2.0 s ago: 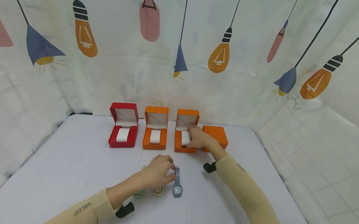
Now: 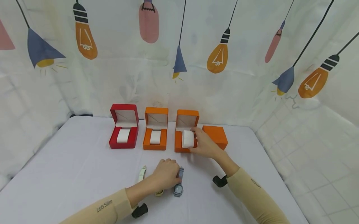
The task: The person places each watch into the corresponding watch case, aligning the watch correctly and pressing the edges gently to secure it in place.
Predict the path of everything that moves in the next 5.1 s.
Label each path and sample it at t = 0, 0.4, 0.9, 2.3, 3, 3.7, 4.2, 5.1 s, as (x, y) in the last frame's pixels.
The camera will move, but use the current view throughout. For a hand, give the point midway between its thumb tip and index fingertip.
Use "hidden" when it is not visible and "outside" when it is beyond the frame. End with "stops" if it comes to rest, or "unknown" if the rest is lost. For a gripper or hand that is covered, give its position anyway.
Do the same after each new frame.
blue wristwatch: (179, 185) (180, 186) (180, 185) (177, 167) (175, 158) (175, 155) (174, 154) (172, 153)
white watch cushion: (188, 139) (189, 139) (189, 139) (190, 141) (186, 146) (183, 149) (181, 148) (180, 146)
left hand: (173, 184) (175, 184) (176, 183) (172, 164) (169, 154) (169, 151) (168, 149) (168, 147)
right hand: (185, 140) (185, 140) (185, 140) (185, 142) (182, 147) (178, 150) (177, 149) (175, 148)

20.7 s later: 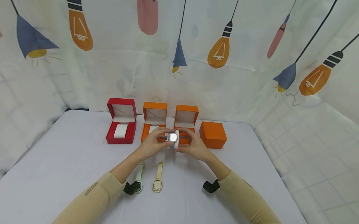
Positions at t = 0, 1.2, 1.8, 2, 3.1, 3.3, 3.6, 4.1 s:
blue wristwatch: (173, 138) (173, 138) (174, 139) (174, 139) (184, 132) stops
white watch cushion: (174, 139) (174, 139) (174, 140) (174, 139) (184, 133) stops
right hand: (170, 141) (170, 140) (170, 141) (170, 141) (181, 133) stops

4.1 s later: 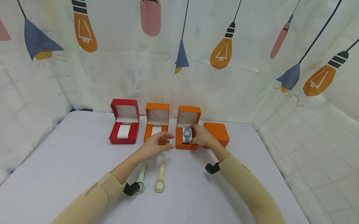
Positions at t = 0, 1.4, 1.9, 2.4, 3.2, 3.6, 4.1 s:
left hand: (168, 143) (173, 121) (175, 112) (176, 108) (178, 107) (179, 108) (180, 109)
right hand: (183, 136) (195, 114) (194, 106) (192, 107) (192, 109) stops

